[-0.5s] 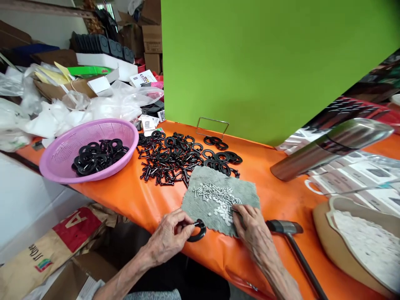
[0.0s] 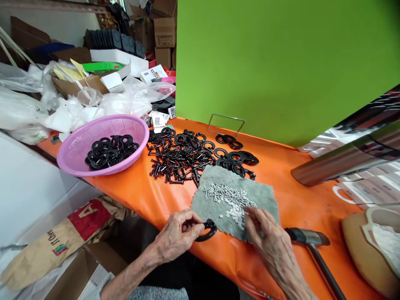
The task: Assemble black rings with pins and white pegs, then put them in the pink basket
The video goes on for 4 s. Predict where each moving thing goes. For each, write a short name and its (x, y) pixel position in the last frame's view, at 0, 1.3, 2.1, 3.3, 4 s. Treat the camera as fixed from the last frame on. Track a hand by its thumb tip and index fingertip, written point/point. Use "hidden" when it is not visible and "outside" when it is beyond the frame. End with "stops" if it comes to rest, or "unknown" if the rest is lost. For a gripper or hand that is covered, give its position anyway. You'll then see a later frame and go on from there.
black plastic ring: (206, 230) (204, 240) (190, 229) (194, 229) (195, 232)
left hand: (204, 227)/(204, 231) (199, 236)/(203, 243) (190, 221)/(190, 224) (192, 221)/(194, 224) (195, 232)/(200, 234)
right hand: (245, 213)/(241, 211) (200, 254)/(203, 228) (231, 210)/(226, 208) (210, 229)/(209, 225) (206, 239)/(204, 221)

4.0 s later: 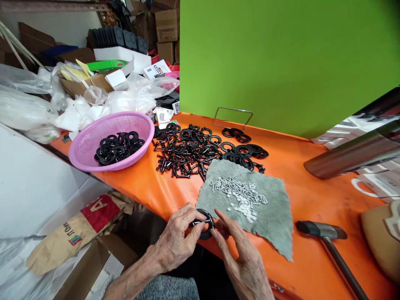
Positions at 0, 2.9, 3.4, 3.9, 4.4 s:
black plastic ring: (204, 223) (136, 149) hidden hidden hidden
black pin with eyelet: hidden hidden hidden (192, 191) (198, 211)
left hand: (204, 223)/(208, 226) (142, 153)/(143, 147) (168, 170)/(169, 170) (188, 192)/(188, 197) (202, 207)/(199, 219)

